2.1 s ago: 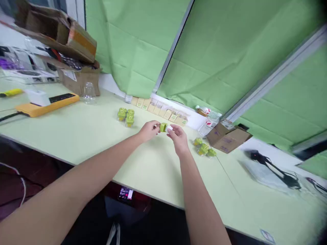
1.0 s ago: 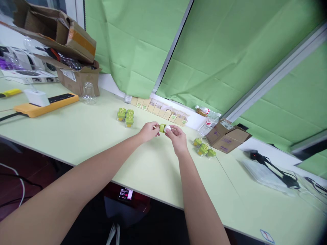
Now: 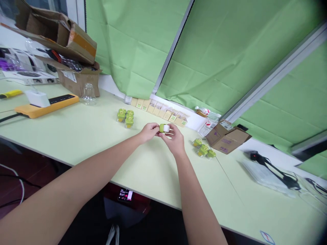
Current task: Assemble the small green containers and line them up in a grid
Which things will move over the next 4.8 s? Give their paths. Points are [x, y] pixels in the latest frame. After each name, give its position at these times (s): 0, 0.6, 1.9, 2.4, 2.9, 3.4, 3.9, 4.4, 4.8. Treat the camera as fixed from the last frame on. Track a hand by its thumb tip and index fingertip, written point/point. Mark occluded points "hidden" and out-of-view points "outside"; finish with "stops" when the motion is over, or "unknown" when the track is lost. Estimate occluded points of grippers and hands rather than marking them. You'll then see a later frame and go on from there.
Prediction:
left hand: [159, 129]/[160, 131] [162, 129]/[161, 131] [164, 126]/[165, 127] [166, 125]/[167, 124] stops
right hand: [161, 134]/[166, 126] [162, 134]/[167, 127] [165, 128]/[168, 125] [166, 127]/[170, 126] stops

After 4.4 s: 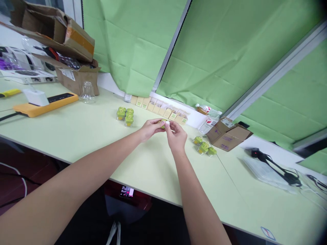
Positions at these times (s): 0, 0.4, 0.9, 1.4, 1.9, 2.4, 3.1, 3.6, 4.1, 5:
left hand: [166, 122]/[168, 122] [166, 122]/[168, 123] [165, 122]/[167, 123] [164, 122]/[167, 121] [165, 122]/[168, 122] [164, 122]/[168, 123] [161, 118]/[165, 119] [161, 119]/[166, 119] [161, 118]/[165, 121] [163, 121]/[165, 122]
right hand: [167, 125]/[168, 122] [168, 124]/[170, 123] [167, 124]/[170, 123] [166, 125]/[169, 123] [165, 125]/[169, 123] [166, 125]/[168, 122] [171, 124]/[172, 121] [173, 127]/[177, 122] [168, 126]/[171, 122] [175, 127]/[180, 119]

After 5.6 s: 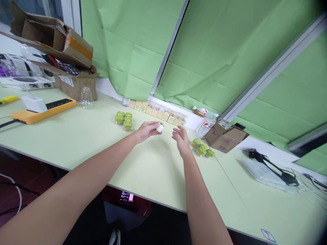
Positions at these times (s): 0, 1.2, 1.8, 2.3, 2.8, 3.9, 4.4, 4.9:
green container lid: [161, 127] [163, 129] [163, 129] [166, 131] [168, 131] [161, 128] [161, 129] [162, 133]
small white insert: [160, 129] [162, 131] [162, 130] [168, 134] hidden [163, 131] [164, 132] [164, 137]
left hand: [161, 123]/[163, 125] [162, 125]/[164, 127] [162, 125]/[165, 128] [167, 126]/[165, 127] [167, 127]/[166, 128] [160, 124]/[160, 124] [159, 126]/[160, 125] [161, 128]/[162, 128]
right hand: [172, 131]/[176, 126] [162, 133]/[162, 127] [162, 133]/[163, 127] [171, 137]/[168, 126] [166, 136]/[168, 124] [168, 135]/[167, 127] [167, 138]/[166, 129] [169, 132]/[166, 130]

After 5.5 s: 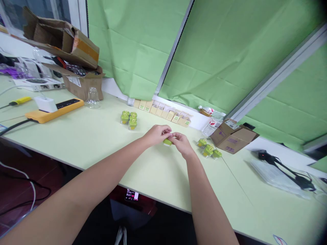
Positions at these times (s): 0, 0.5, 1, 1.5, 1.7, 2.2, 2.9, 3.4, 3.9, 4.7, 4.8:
green container lid: [168, 141] [173, 136] [225, 151] [202, 144] [197, 145] [175, 137] [159, 136] [159, 137] [158, 136] [156, 141] [148, 141]
small white insert: hidden hidden [221, 153] [200, 147] [194, 147] [173, 140] hidden hidden hidden hidden hidden
small clear cup: hidden [154, 131] [154, 131] [154, 131] [154, 131] [159, 141] [158, 141] [156, 140] [156, 140] [154, 146] [145, 146]
left hand: [171, 134]/[172, 133] [149, 122]/[151, 121] [160, 138]/[162, 140] [155, 134]/[158, 134] [148, 121]/[150, 120] [160, 144]/[159, 139] [160, 143]/[158, 141] [162, 146]/[158, 140] [162, 146]/[159, 137] [157, 146]/[158, 142] [147, 147]/[149, 142]
right hand: [168, 136]/[169, 138] [174, 132]/[175, 133] [230, 150]/[231, 152] [204, 142]/[206, 141] [198, 141]/[199, 141] [177, 132]/[178, 134] [163, 131]/[164, 134] [162, 132]/[163, 134] [161, 133]/[161, 134] [159, 138]/[159, 138] [159, 137]/[160, 137]

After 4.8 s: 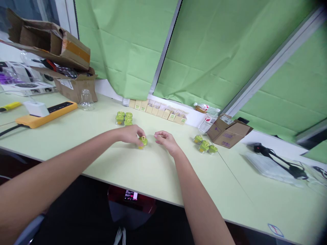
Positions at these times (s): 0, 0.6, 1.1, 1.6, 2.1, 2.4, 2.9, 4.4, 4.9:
green container lid: [144, 140] [120, 123] stops
small clear cup: [141, 146] [119, 128] stops
green container lid: [204, 146] [204, 146] [188, 142] [172, 139] [157, 135] [165, 131] [158, 135] [160, 137] [158, 133]
small clear cup: [201, 150] [201, 150] [184, 145] [169, 142] [156, 138] [158, 136] hidden hidden hidden
small white insert: hidden hidden hidden hidden hidden [164, 134] [162, 137] [164, 141] [168, 139]
left hand: [143, 146]/[145, 141] [121, 127]/[119, 122] [139, 125]/[139, 121] [164, 143]/[166, 134] [160, 143]/[162, 133] [159, 140]/[159, 131] [159, 138]/[167, 132] [161, 143]/[170, 135] [159, 139]/[163, 132]
right hand: [155, 136]/[156, 136] [157, 136]/[157, 136] [204, 137]/[210, 134] [179, 136]/[178, 134] [160, 134]/[159, 134] [169, 129]/[169, 131] [162, 133]/[163, 133] [162, 138]/[162, 139] [167, 136]/[165, 136]

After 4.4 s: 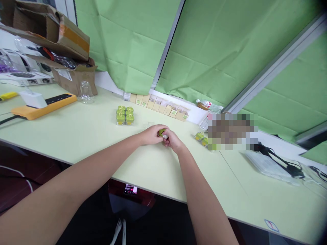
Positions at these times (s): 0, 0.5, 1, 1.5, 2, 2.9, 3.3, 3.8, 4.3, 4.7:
green container lid: [161, 132] [160, 129] [160, 129] [160, 127] [159, 127] [163, 122] [163, 124] [164, 123] [165, 123] [170, 125]
left hand: [162, 139]/[171, 131] [160, 134]/[165, 128] [160, 131]/[164, 128] [162, 127]/[164, 123] [161, 130]/[165, 115] [163, 124]/[164, 123] [161, 125]/[162, 127] [161, 123]/[161, 125] [162, 125]/[164, 123] [157, 119]/[159, 118]
right hand: [164, 133]/[163, 135] [168, 132]/[166, 132] [165, 137]/[165, 131] [164, 125]/[161, 131] [162, 128]/[162, 128] [163, 126]/[166, 123] [161, 127]/[163, 122] [162, 126]/[165, 121] [163, 126]/[166, 122] [169, 124]/[174, 122]

